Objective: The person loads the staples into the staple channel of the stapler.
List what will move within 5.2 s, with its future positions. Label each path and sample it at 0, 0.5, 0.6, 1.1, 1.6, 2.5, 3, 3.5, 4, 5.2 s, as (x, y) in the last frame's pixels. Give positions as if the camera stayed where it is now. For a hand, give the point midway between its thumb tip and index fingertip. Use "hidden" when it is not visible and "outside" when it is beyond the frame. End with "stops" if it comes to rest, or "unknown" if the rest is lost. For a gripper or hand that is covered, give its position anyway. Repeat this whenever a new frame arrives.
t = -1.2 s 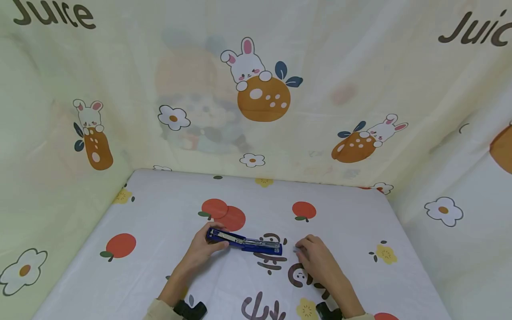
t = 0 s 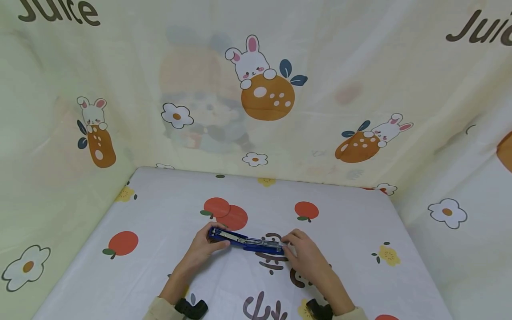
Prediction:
blue stapler: (246, 244) (246, 244) (246, 244) (246, 243) (246, 243) (246, 243) (246, 243) (248, 243) (251, 243) (260, 241)
left hand: (238, 232) (238, 233) (238, 233) (237, 233) (237, 233) (237, 233) (238, 232) (240, 231) (247, 230) (266, 229)

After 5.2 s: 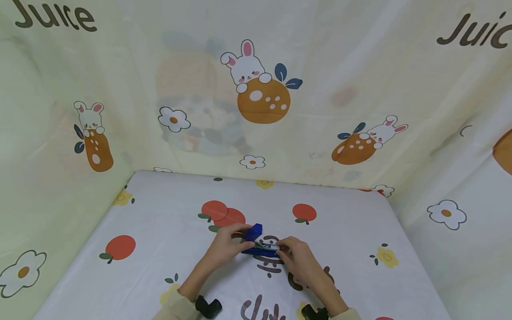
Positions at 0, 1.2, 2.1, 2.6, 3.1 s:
left hand: (263, 232) (271, 237) (274, 242) (274, 242) (261, 228)

